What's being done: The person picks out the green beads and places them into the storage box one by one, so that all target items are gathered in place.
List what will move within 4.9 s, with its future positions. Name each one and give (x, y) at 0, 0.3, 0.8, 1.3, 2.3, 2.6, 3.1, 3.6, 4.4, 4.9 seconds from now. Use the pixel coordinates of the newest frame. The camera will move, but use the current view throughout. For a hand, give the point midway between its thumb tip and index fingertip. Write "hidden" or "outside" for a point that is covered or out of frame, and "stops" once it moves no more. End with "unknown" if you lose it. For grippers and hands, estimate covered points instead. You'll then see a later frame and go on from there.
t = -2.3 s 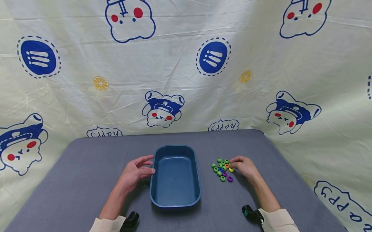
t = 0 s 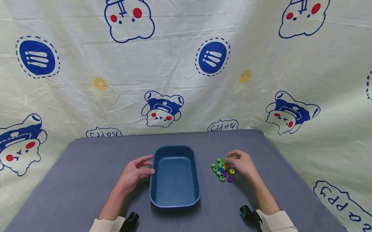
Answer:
green bead: (226, 159) (219, 157) (208, 157) (197, 158) (187, 164) (187, 164) (187, 165) (186, 169) (181, 174) (181, 174)
right hand: (232, 158) (225, 157) (214, 157) (203, 158) (192, 163) (193, 163) (193, 164) (193, 163) (199, 158) (215, 150)

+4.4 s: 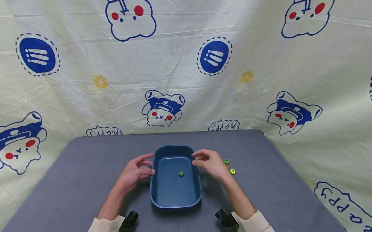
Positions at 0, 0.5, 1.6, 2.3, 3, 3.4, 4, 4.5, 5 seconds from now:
green bead: (227, 161) (227, 161) (227, 161) (227, 161) (227, 161) (226, 161) (226, 158) (221, 153) (212, 152)
right hand: (200, 158) (216, 150) (233, 155) (232, 159) (232, 161) (232, 161) (232, 158) (227, 152) (218, 151)

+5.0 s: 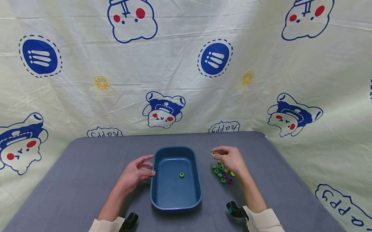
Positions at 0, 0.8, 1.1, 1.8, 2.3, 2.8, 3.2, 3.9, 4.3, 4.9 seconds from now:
green bead: (213, 153) (198, 158) (192, 162) (188, 166) (187, 167) (188, 168) (188, 168) (188, 168) (187, 168) (184, 179)
right hand: (219, 152) (203, 157) (198, 161) (194, 165) stops

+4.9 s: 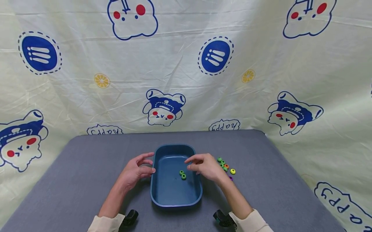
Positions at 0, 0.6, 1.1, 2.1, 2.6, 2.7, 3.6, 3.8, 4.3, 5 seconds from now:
green bead: (219, 160) (219, 160) (219, 160) (219, 160) (219, 160) (219, 160) (219, 160) (219, 160) (219, 159) (217, 152)
right hand: (194, 163) (208, 153) (218, 150) (225, 154) (224, 158) (224, 158) (224, 160) (224, 160) (224, 159) (222, 151)

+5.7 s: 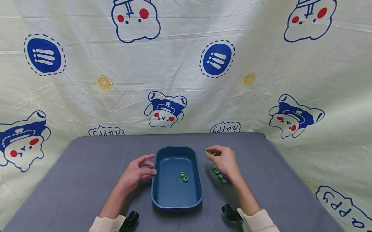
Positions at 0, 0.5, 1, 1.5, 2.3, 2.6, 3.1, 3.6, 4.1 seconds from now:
green bead: (208, 153) (198, 156) (192, 161) (190, 163) (189, 164) (189, 165) (189, 165) (189, 165) (186, 171)
right hand: (213, 152) (203, 156) (197, 161) (196, 162) stops

